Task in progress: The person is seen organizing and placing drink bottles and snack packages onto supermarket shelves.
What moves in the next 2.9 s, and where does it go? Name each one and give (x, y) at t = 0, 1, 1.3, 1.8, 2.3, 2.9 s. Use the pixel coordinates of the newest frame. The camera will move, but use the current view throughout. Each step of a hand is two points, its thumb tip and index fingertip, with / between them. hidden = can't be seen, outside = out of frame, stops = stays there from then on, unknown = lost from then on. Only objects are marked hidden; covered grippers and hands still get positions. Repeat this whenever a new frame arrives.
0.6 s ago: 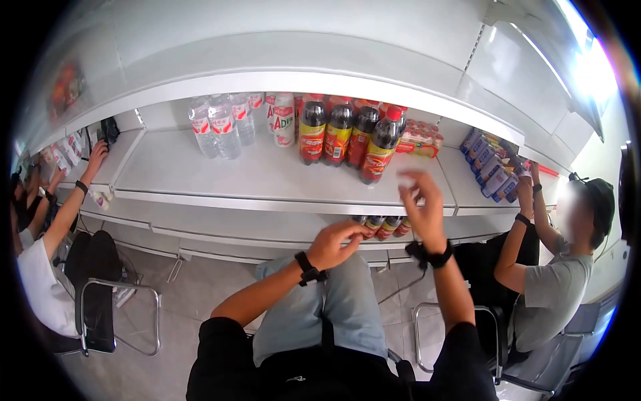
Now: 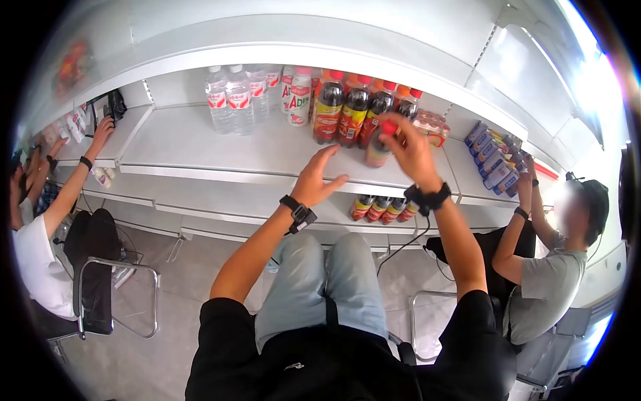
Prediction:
dark drink bottle with red cap and red-yellow label: (381, 144) (344, 205) (346, 207) (339, 207) (344, 204) (354, 200)
left hand: (345, 177)/(339, 148) (342, 216)/(339, 197) (349, 219)/(343, 199) (345, 215)/(335, 198) (353, 212)/(340, 198) (345, 213)/(350, 208)
right hand: (383, 140)/(384, 118) (344, 213)/(347, 201) (347, 211)/(350, 200) (339, 205)/(344, 198) (346, 195)/(349, 190) (369, 211)/(364, 206)

